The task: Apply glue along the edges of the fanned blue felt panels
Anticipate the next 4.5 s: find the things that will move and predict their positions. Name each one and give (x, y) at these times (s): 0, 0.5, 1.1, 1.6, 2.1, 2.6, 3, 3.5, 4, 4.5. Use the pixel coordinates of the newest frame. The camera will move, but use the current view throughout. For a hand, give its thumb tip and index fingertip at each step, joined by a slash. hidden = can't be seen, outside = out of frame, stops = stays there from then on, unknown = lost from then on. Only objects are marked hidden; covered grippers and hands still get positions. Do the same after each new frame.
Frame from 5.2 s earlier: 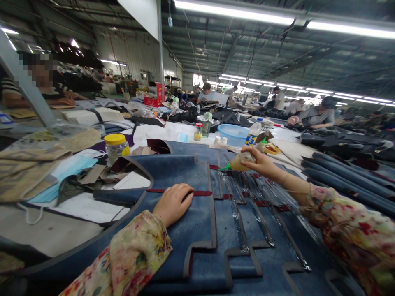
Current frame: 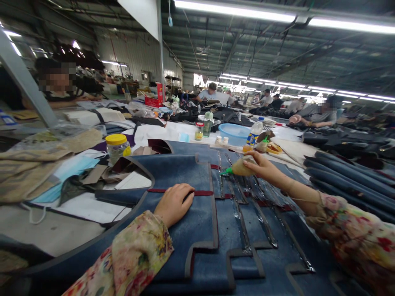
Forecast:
glue squeeze bottle with green nozzle: (242, 167) (229, 155) (229, 161) (232, 171) (234, 176) (237, 184) (241, 196) (243, 218) (240, 215) (234, 187)
right hand: (244, 162)/(243, 157) (227, 149)/(229, 143) (227, 154)/(227, 152) (229, 161)/(230, 163) (231, 165)/(231, 165) (233, 173)/(232, 173) (239, 187)/(235, 183) (240, 209)/(234, 197) (238, 207)/(232, 191) (235, 185)/(233, 173)

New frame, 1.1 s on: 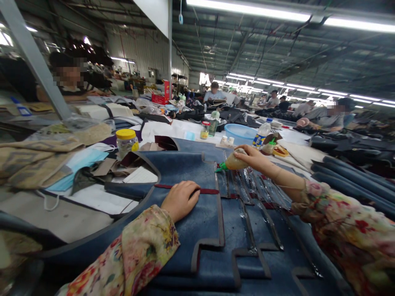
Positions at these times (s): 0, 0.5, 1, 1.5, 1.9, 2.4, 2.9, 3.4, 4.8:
glue squeeze bottle with green nozzle: (236, 161) (239, 171) (241, 176) (244, 185) (248, 196) (251, 218) (248, 215) (242, 187) (234, 159)
right hand: (234, 154)/(234, 152) (236, 161)/(237, 163) (239, 165)/(237, 166) (241, 173)/(238, 173) (247, 187)/(242, 183) (249, 208)/(241, 197) (247, 206)/(240, 191) (243, 185)/(240, 173) (233, 156)/(235, 149)

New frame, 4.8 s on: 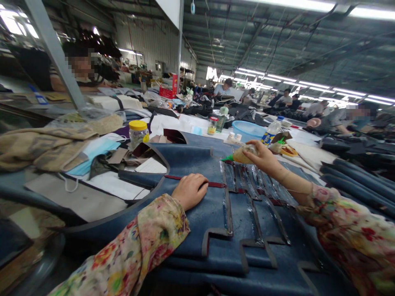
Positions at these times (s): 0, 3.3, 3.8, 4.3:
left hand: (208, 185)/(209, 184) outside outside outside

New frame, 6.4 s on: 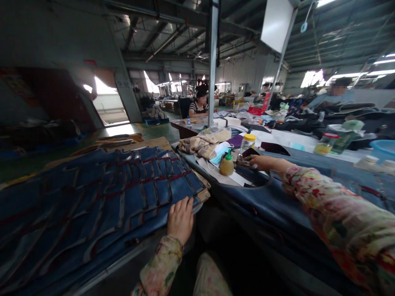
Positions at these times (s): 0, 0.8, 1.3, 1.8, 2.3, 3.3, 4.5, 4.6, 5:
white handwritten notepad: (238, 175) (244, 171) (183, 251) (200, 263) (212, 269) (220, 272) (220, 271) (223, 274) (225, 272)
left hand: (190, 212)/(193, 200) (231, 240)/(227, 214) unknown
right hand: (252, 160)/(252, 162) (269, 143)/(255, 138) outside (260, 289)/(244, 264) outside/(257, 290) outside/(261, 293) outside outside outside/(262, 289)

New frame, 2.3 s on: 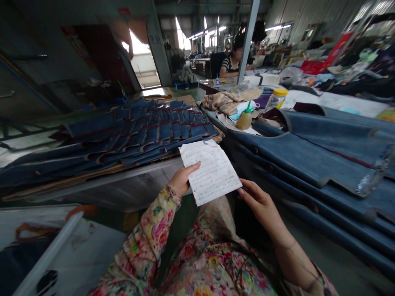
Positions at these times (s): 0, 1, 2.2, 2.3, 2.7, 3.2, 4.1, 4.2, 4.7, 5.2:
white handwritten notepad: (210, 171) (214, 175) (215, 175) (216, 178) (219, 181) (222, 186) (218, 192) (218, 193) (216, 195) (215, 197)
left hand: (202, 165)/(205, 161) (206, 163)/(211, 162) (203, 161)/(211, 162) (204, 163)/(213, 165) (204, 173)/(214, 179) (203, 178)/(209, 197) (199, 190)/(199, 192) (201, 190)/(199, 191) (205, 190)/(207, 189) (208, 189)/(210, 182)
right hand: (239, 192)/(235, 182) (241, 198)/(238, 187) (243, 195)/(240, 193) (244, 192)/(242, 192) (242, 185)/(239, 185) (241, 185)/(239, 179) (238, 184)/(237, 178) (238, 184)/(236, 179) (236, 185)/(235, 180) (235, 185)/(233, 180)

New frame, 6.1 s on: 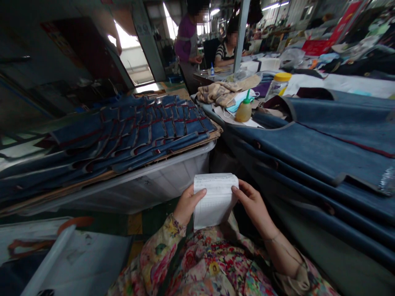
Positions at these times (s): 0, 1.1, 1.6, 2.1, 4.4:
white handwritten notepad: (214, 199) (221, 196) (217, 193) (215, 194) (209, 189)
fanned stack of blue felt panels: (351, 160) (351, 160) (351, 160) outside (353, 148)
left hand: (208, 190)/(208, 184) (215, 192)/(216, 183) (214, 190)/(213, 182) (211, 193)/(213, 185) (196, 182)/(202, 177)
right hand: (233, 188)/(230, 180) (233, 187)/(231, 182) (261, 198)/(257, 192) (278, 166)/(269, 156) (280, 155)/(282, 154)

